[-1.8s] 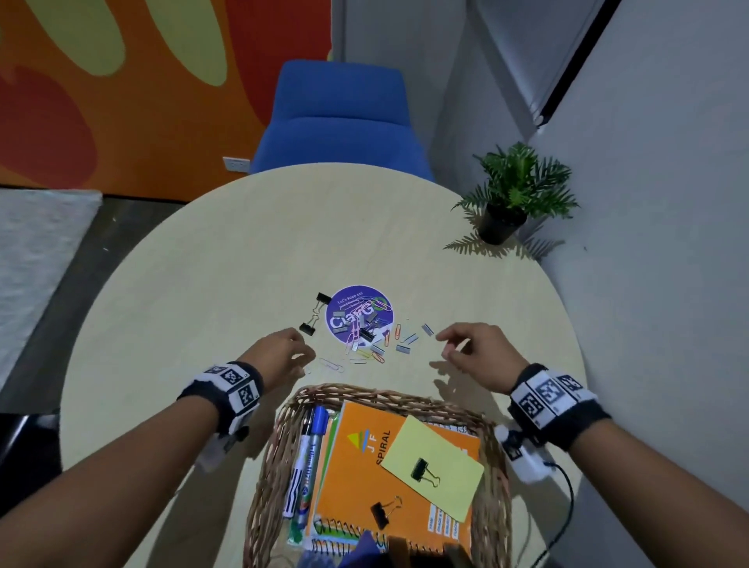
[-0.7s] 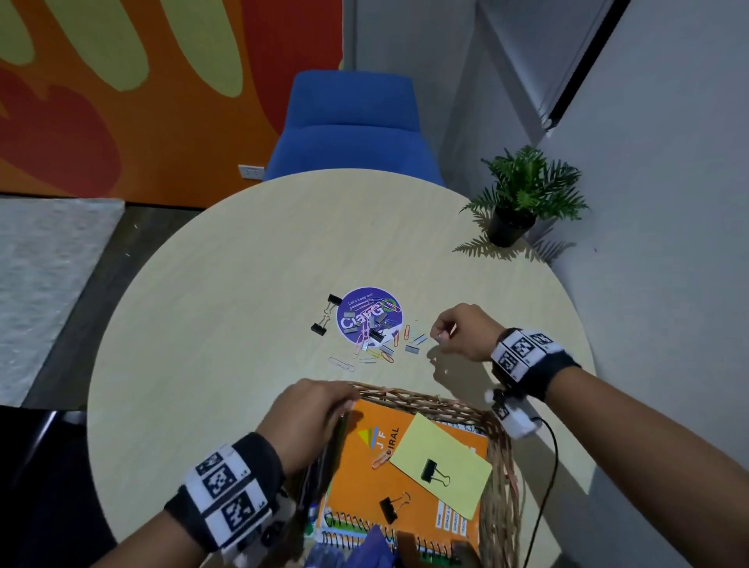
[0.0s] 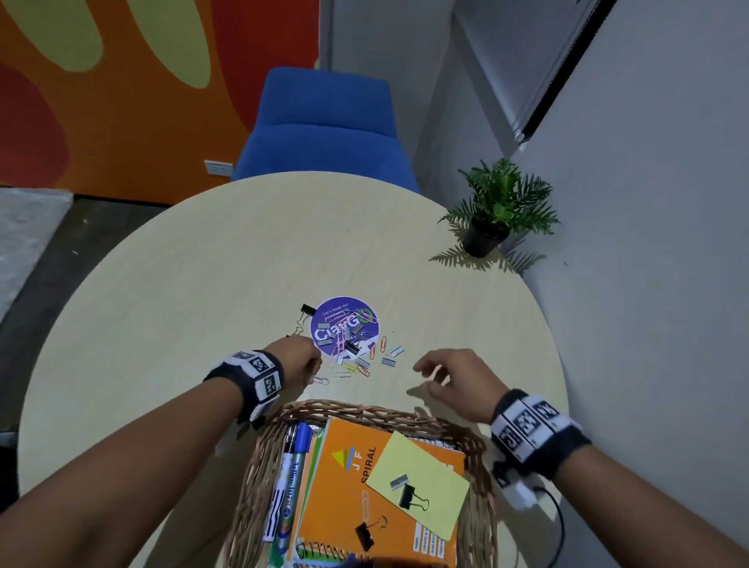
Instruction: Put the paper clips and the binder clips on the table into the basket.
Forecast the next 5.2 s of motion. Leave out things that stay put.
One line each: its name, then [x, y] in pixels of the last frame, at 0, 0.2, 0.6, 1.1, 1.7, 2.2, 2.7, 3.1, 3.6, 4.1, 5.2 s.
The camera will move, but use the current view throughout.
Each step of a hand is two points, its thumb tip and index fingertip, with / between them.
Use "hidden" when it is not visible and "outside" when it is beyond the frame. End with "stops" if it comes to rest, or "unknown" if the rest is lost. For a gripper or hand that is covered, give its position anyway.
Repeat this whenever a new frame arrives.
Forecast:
black binder clip: [292, 341] [292, 341] [292, 341] [292, 341] [292, 341] [292, 341] [292, 341] [289, 338] [286, 336] [352, 507] [352, 507]
strip of staples: [396, 351] [396, 351] [395, 351] [401, 399] [412, 480] stops
strip of staples: [389, 362] [389, 362] [389, 362] [389, 362] [389, 362] [389, 362] [399, 353] [400, 407] [402, 493] hidden hidden
pink paper clip: [318, 379] [317, 361] [356, 420] [369, 513] [369, 513] [369, 513] [369, 513] [369, 513] [369, 513] [369, 513] hidden
left hand: [305, 376]/[307, 376] [307, 358]/[306, 360] [348, 421]/[345, 423] [334, 353]/[337, 356] [357, 363]/[339, 366] [349, 412]/[351, 411] [332, 394]/[331, 382] [299, 347]/[285, 333] [294, 352]/[292, 337] [322, 383]/[319, 367] [311, 362]/[305, 362]
right hand: [422, 385]/[415, 372] [413, 357]/[408, 348] [406, 353]/[401, 349] [404, 392]/[411, 389] [426, 383]/[421, 378] [390, 370]/[398, 359] [404, 361]/[409, 361] [409, 467]/[413, 467] [410, 374]/[401, 366] [375, 379]/[384, 380] [400, 357]/[404, 365]

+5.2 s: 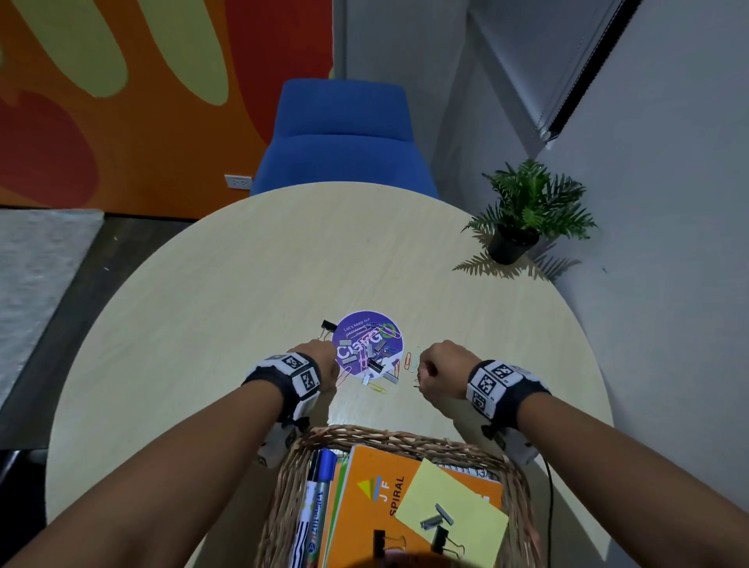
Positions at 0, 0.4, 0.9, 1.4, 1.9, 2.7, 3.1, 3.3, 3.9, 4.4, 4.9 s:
black binder clip: [329, 327] [329, 327] [329, 327] [329, 327] [336, 326] [378, 495] [374, 516] stops
left hand: [333, 382]/[327, 382] [331, 383]/[338, 373] [383, 500]/[399, 484] [299, 368]/[303, 361] [335, 336]/[338, 323] [386, 512]/[394, 492] [350, 372]/[353, 365] [349, 363]/[350, 363] [367, 365]/[361, 366] [398, 467]/[405, 471] [412, 524]/[409, 505]
right hand: [426, 376]/[431, 385] [449, 471]/[436, 477] [391, 385]/[391, 383] [387, 391]/[390, 382] [449, 488]/[430, 499] [428, 357]/[420, 353] [433, 366]/[436, 374] [444, 400]/[438, 407] [407, 372]/[408, 369] [396, 369]/[398, 373] [403, 364]/[400, 365]

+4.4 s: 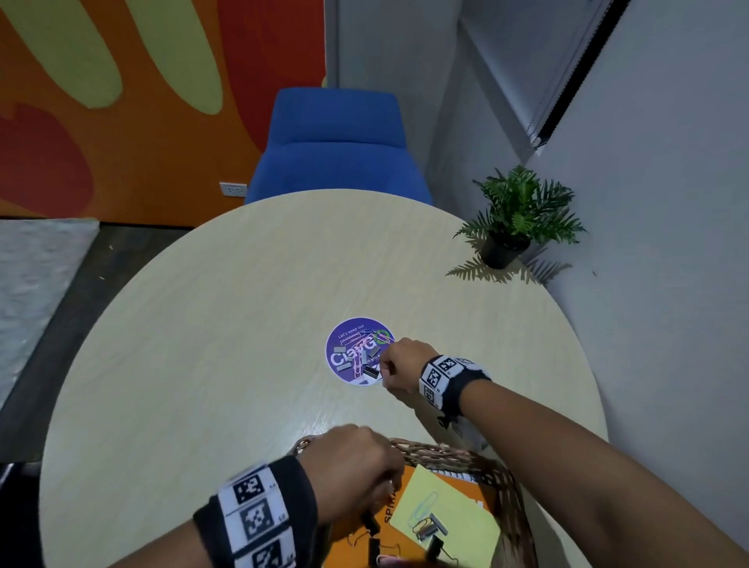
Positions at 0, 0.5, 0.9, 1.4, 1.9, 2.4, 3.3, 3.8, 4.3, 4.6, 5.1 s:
black binder clip: [371, 371] [371, 371] [371, 371] [371, 371] [371, 371] [371, 371] [371, 371] [371, 371] [379, 364] [410, 382] [438, 531]
left hand: [391, 474]/[398, 477] [405, 531]/[403, 512] [354, 421]/[357, 399] [334, 382]/[337, 373] [361, 377]/[363, 371] [354, 375]/[353, 374] [332, 364]/[345, 356] [410, 507]/[413, 502] [313, 363]/[312, 352] [317, 375]/[320, 371] [323, 365]/[326, 358]
right hand: [389, 376]/[391, 379] [396, 371]/[393, 371] [418, 400]/[411, 391] [424, 457]/[425, 443] [399, 377]/[392, 372] [391, 367]/[401, 372] [438, 478]/[428, 472] [377, 373]/[370, 360] [378, 372]/[382, 378] [406, 391]/[406, 402] [449, 464]/[437, 447]

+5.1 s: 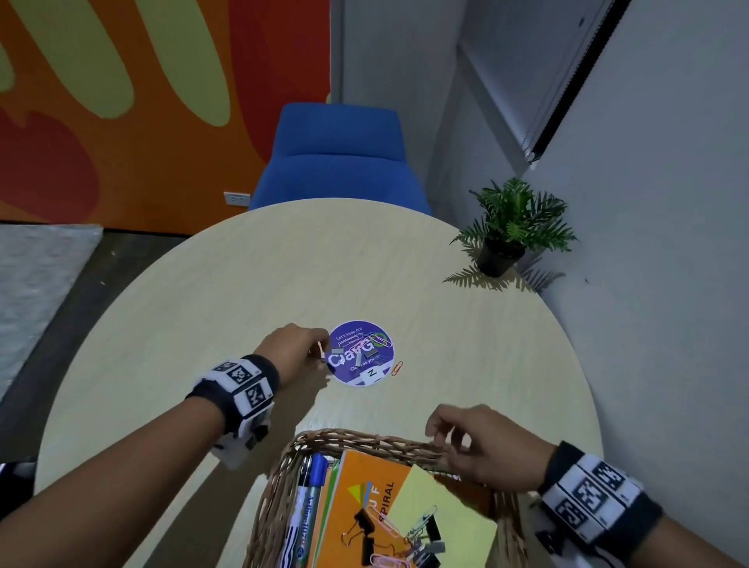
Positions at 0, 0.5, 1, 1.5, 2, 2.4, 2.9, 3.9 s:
orange paper clip: [397, 368] [397, 368] [396, 369] [408, 475] [411, 521] stops
left hand: [321, 363]/[324, 357] [386, 504]/[388, 500] [323, 351]/[328, 343] [328, 355]/[332, 352] [327, 334]/[331, 331] [373, 448]/[380, 441] [376, 461]/[376, 435] [345, 350]/[350, 348]
right hand: [442, 460]/[431, 443] [406, 365]/[400, 363] [401, 362]/[404, 368] [433, 466]/[425, 483] [391, 353]/[384, 349] [374, 354]/[369, 352] [381, 348]/[382, 348] [399, 368]/[397, 362]

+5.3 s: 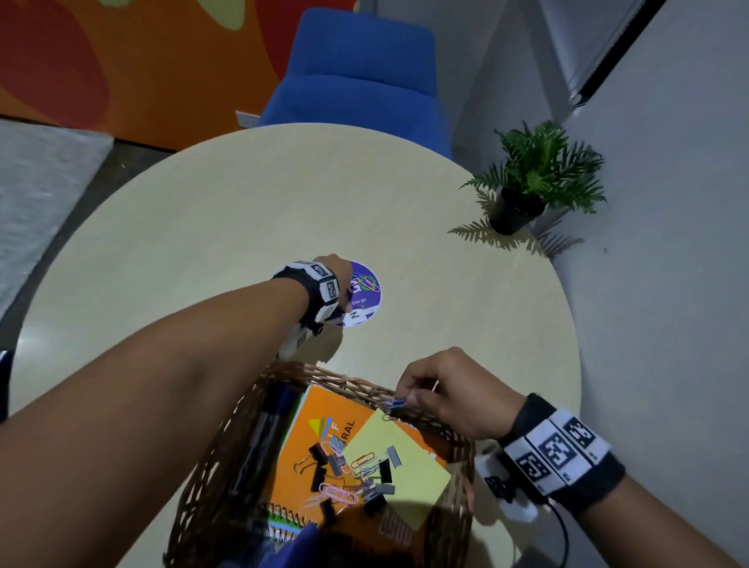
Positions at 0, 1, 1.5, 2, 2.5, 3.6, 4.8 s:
pink paper clip: hidden [365, 285] [394, 304] [409, 358] [408, 430] hidden [359, 469]
pink paper clip: hidden [335, 276] [335, 276] [335, 276] [335, 276] [294, 296] [275, 408]
left hand: [339, 321]/[326, 301] [350, 398]/[331, 404] [345, 291]/[343, 286] [343, 287]/[341, 287] [319, 351]/[326, 361] [282, 293]/[284, 297] [272, 418]/[271, 417]
right hand: [410, 393]/[399, 400] [377, 285]/[383, 284] [407, 306]/[411, 311] [419, 365]/[424, 370] [420, 414]/[411, 432] [342, 272]/[358, 273] [357, 294]/[367, 295]

